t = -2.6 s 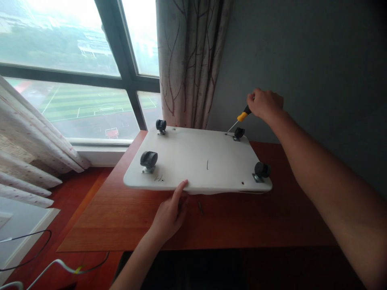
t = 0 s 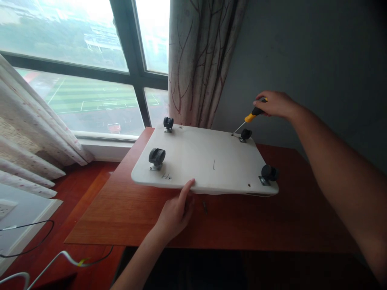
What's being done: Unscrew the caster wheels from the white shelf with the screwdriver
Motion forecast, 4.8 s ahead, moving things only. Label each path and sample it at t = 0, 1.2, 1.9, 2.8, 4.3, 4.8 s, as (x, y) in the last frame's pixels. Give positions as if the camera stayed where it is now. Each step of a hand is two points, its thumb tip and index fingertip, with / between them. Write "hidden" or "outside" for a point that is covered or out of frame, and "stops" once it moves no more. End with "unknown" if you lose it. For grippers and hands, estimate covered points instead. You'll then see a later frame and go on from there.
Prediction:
yellow and black screwdriver: (249, 118) (248, 116) (249, 115) (250, 117) (258, 120) (250, 144)
right hand: (254, 104)/(255, 104) (251, 102)/(255, 102) (254, 106)/(249, 97) (253, 104)/(258, 102) (247, 103)/(245, 93) (230, 133)/(232, 131)

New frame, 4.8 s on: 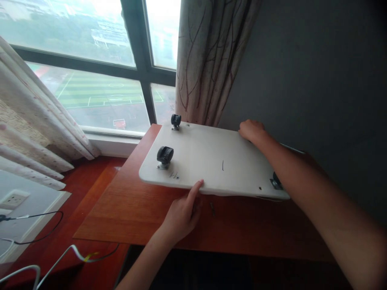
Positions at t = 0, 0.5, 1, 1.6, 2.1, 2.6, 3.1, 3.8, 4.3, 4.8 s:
yellow and black screwdriver: (262, 145) (252, 174) (238, 211) (228, 213) (244, 221) (231, 222) (173, 165) (179, 149) (181, 150) (176, 153)
long metal screw: (242, 131) (242, 128) (218, 211) (215, 213) stops
left hand: (197, 206)/(201, 182) (197, 207)/(201, 182) (198, 206)/(201, 182) (198, 206)/(201, 181) (197, 206)/(201, 182) (233, 233)/(237, 215) (176, 165)/(157, 123) (182, 148)/(163, 103) (181, 147)/(164, 104) (175, 156)/(154, 110)
right hand: (238, 133)/(240, 130) (244, 126)/(242, 125) (230, 210)/(224, 212) (222, 215)/(215, 214) (232, 214)/(221, 208) (227, 217)/(230, 176) (252, 213)/(252, 194) (251, 213)/(248, 199) stops

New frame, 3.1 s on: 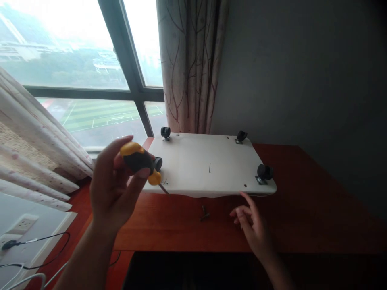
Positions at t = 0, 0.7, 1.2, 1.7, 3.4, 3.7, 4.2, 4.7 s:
yellow and black screwdriver: (149, 172) (155, 158) (156, 159) (153, 162) (157, 155) (161, 153) (156, 151) (157, 158)
left hand: (152, 172)/(132, 140) (158, 157)/(138, 125) (155, 156)/(137, 125) (151, 164)/(130, 131) (164, 138)/(151, 128) (156, 130)/(157, 127) (149, 121)/(154, 119) (163, 137)/(147, 133)
right hand: (239, 210)/(240, 193) (240, 211)/(239, 198) (242, 210)/(240, 198) (241, 210)/(240, 198) (246, 194)/(248, 189) stops

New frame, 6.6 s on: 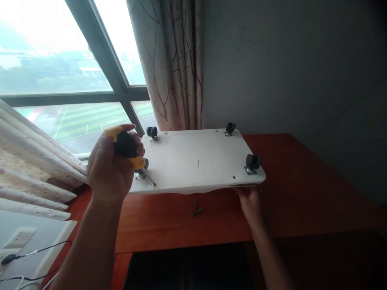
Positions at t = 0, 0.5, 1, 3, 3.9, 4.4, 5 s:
yellow and black screwdriver: (133, 157) (133, 158) (136, 159) (131, 159) (124, 160) (129, 159) (129, 157)
left hand: (103, 136)/(128, 128) (122, 141)/(124, 134) (132, 147)/(127, 138) (126, 147)/(124, 129) (119, 147)/(108, 135) (118, 149)/(110, 136) (116, 146)/(115, 130)

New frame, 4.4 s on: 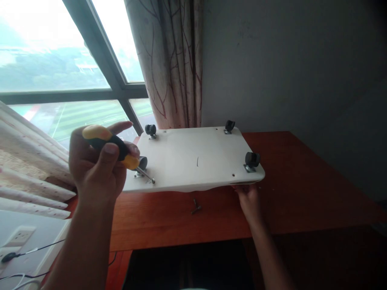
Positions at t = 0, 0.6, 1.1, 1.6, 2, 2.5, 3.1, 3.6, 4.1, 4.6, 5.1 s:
yellow and black screwdriver: (125, 157) (124, 155) (121, 157) (113, 161) (123, 155) (84, 159) (98, 164) (116, 162) (134, 165) (139, 166) (138, 165)
long metal screw: (154, 182) (153, 182) (148, 183) (136, 186) (135, 188) (154, 182) (170, 189) (185, 196) (193, 199) (199, 201) (204, 203)
left hand: (112, 147)/(104, 134) (111, 144)/(109, 127) (117, 146)/(108, 126) (120, 144)/(106, 131) (116, 144)/(120, 134) (60, 145)/(61, 129) (76, 153)/(80, 142) (103, 150)/(105, 143) (130, 157)/(126, 149) (136, 159)/(133, 150) (136, 156)/(131, 147)
right hand: (235, 184)/(238, 179) (235, 184)/(238, 179) (243, 195)/(241, 188) (180, 192)/(176, 186) (149, 188)/(155, 177) (157, 180)/(154, 181) (149, 177)/(150, 180) (194, 194)/(191, 194) (218, 200)/(216, 199) (216, 200)/(214, 199) (209, 201)/(208, 201)

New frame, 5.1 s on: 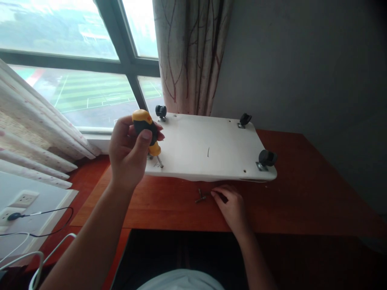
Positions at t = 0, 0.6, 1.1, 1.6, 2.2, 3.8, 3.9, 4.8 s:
yellow and black screwdriver: (152, 144) (142, 133) (154, 109) (173, 85) (175, 90) (172, 87) stops
left hand: (151, 134)/(146, 123) (133, 117)/(133, 110) (153, 89)/(148, 83) (181, 69)/(169, 65) (182, 77)/(173, 74) (181, 71)/(172, 74) (179, 68)/(170, 69) unknown
right hand: (214, 192)/(212, 192) (211, 192)/(207, 192) (223, 188)/(220, 184) (226, 187)/(221, 185) (225, 188)/(222, 185) (233, 184)/(228, 183) stops

